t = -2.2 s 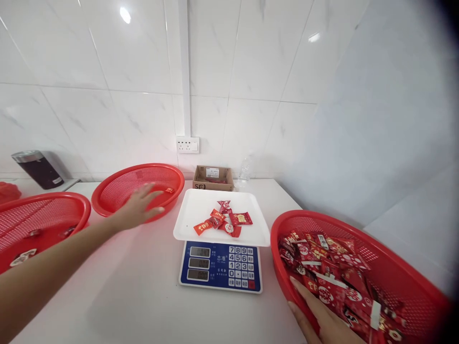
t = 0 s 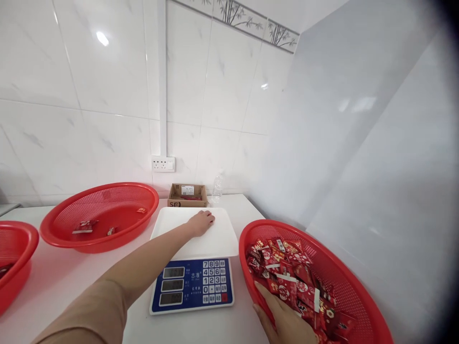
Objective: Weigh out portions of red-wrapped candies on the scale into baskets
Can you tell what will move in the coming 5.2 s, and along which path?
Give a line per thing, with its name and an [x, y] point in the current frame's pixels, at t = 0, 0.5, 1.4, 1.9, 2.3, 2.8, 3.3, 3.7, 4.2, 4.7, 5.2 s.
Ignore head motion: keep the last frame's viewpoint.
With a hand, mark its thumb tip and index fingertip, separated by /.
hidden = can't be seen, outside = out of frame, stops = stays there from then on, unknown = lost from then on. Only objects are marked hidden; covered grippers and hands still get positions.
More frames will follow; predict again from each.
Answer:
dark red candy with white label: hidden hidden hidden hidden hidden [261, 225] [206, 221] [192, 219] stops
dark red wrapped candy: hidden hidden hidden hidden hidden [262, 235] [208, 234] [203, 239] stops
left hand: [214, 225]/[215, 218] [150, 206]/[153, 200] [153, 264]/[157, 255] [148, 265]/[153, 254] stops
right hand: [261, 304]/[253, 284] [263, 301]/[255, 280] [252, 257]/[254, 236] [265, 300]/[249, 279] [259, 283]/[244, 265] [256, 231]/[256, 226] [205, 220]/[206, 215] [208, 218]/[209, 217] [211, 219]/[212, 216] [227, 221]/[227, 209] [260, 263]/[258, 255]

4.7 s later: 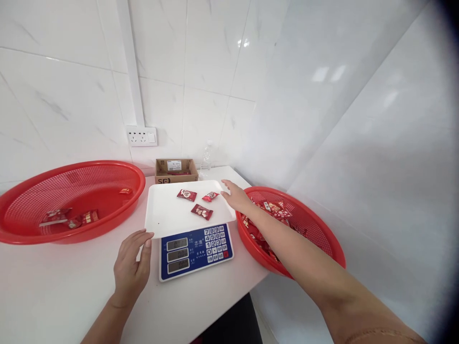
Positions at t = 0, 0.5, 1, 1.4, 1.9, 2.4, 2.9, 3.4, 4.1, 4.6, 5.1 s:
red snack packet with black lettering: hidden hidden hidden [270, 209] [211, 185] [187, 208] stops
red-wrapped candy: hidden hidden hidden [271, 206] [210, 177] [225, 186] [268, 232] hidden hidden hidden hidden
red and gold candy packet: hidden hidden hidden hidden hidden hidden hidden [258, 224] [249, 201] [208, 202] [209, 205]
right hand: [222, 191]/[221, 181] [253, 223]/[250, 218] unknown

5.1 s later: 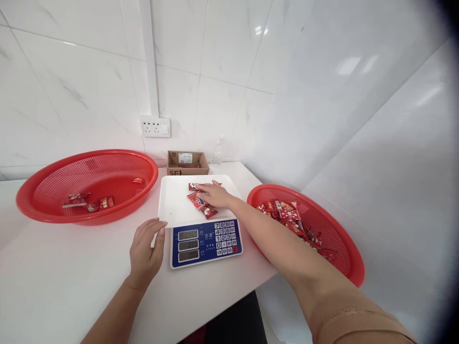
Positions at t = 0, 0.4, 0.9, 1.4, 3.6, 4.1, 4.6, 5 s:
red plastic basket: [88, 186] [88, 186] [88, 186] [88, 186] [38, 201] [87, 201] [96, 191] [96, 191]
left hand: [162, 231]/[167, 225] [157, 230]/[164, 223] [157, 228]/[163, 222] [160, 227]/[166, 222] outside/[11, 236] [36, 210]/[48, 196] [143, 207]/[139, 197] [208, 216]/[204, 188]
right hand: [196, 194]/[196, 186] [240, 224]/[236, 204] [271, 252]/[268, 237] [271, 253]/[269, 239] unknown

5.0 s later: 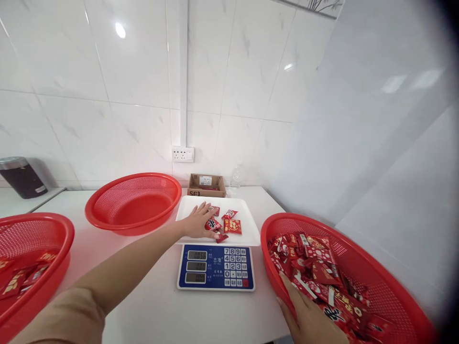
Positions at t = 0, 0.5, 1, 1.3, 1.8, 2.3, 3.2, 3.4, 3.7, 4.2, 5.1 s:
dark red candy with white label: [214, 210] [214, 210] [214, 210] [214, 210] [215, 219] [162, 196] hidden hidden hidden hidden hidden
dark red wrapped candy: [219, 236] [219, 236] [219, 236] [219, 236] [218, 229] [161, 200] hidden hidden hidden hidden hidden
small red and white candy: [229, 214] [229, 214] [229, 214] [229, 214] [229, 214] [229, 214] [230, 214] [197, 198] hidden hidden hidden
red snack packet with black lettering: [212, 225] [214, 219] [170, 188] [126, 206] stops
red and gold candy packet: [232, 226] [232, 226] [232, 226] [232, 226] [232, 226] [232, 226] [233, 220] [198, 201] hidden hidden hidden
left hand: [218, 238]/[218, 210] [223, 225]/[217, 218] [179, 189]/[173, 187] [198, 207]/[194, 196] [223, 227]/[224, 224] [167, 196]/[172, 190] [226, 223]/[232, 215] [199, 205]/[200, 200] [168, 203]/[158, 187] [190, 254]/[190, 238] [186, 256]/[188, 243]
right hand: [286, 297]/[280, 276] [286, 297]/[281, 277] [286, 296]/[281, 277] [286, 296]/[281, 276] [287, 297]/[280, 275] [285, 297]/[281, 277] [282, 297]/[280, 276] [283, 297]/[280, 276] [285, 298]/[280, 274] [302, 303]/[282, 292] unknown

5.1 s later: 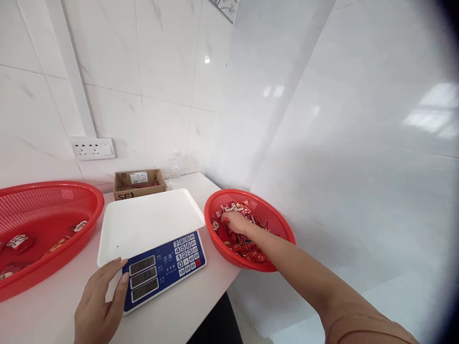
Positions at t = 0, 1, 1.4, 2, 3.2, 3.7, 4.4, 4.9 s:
small orange-red candy: hidden [169, 212] [165, 225] stops
handful of red and white candies: hidden hidden hidden hidden [176, 209] [165, 213] stops
left hand: [125, 277]/[124, 261] [113, 275]/[115, 262] [111, 274]/[113, 261] [113, 274]/[114, 260] [111, 273]/[113, 260] [113, 274]/[116, 260] [97, 271]/[94, 256] [82, 266]/[81, 253]

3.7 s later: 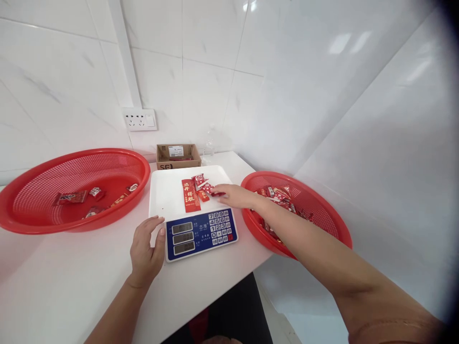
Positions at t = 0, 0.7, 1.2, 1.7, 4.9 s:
left hand: [162, 230]/[163, 219] [150, 225]/[147, 213] [139, 218]/[137, 208] [142, 218]/[146, 210] [53, 191]/[52, 192]
right hand: [217, 198]/[208, 192] [260, 234]/[253, 215] [262, 236]/[257, 219] stops

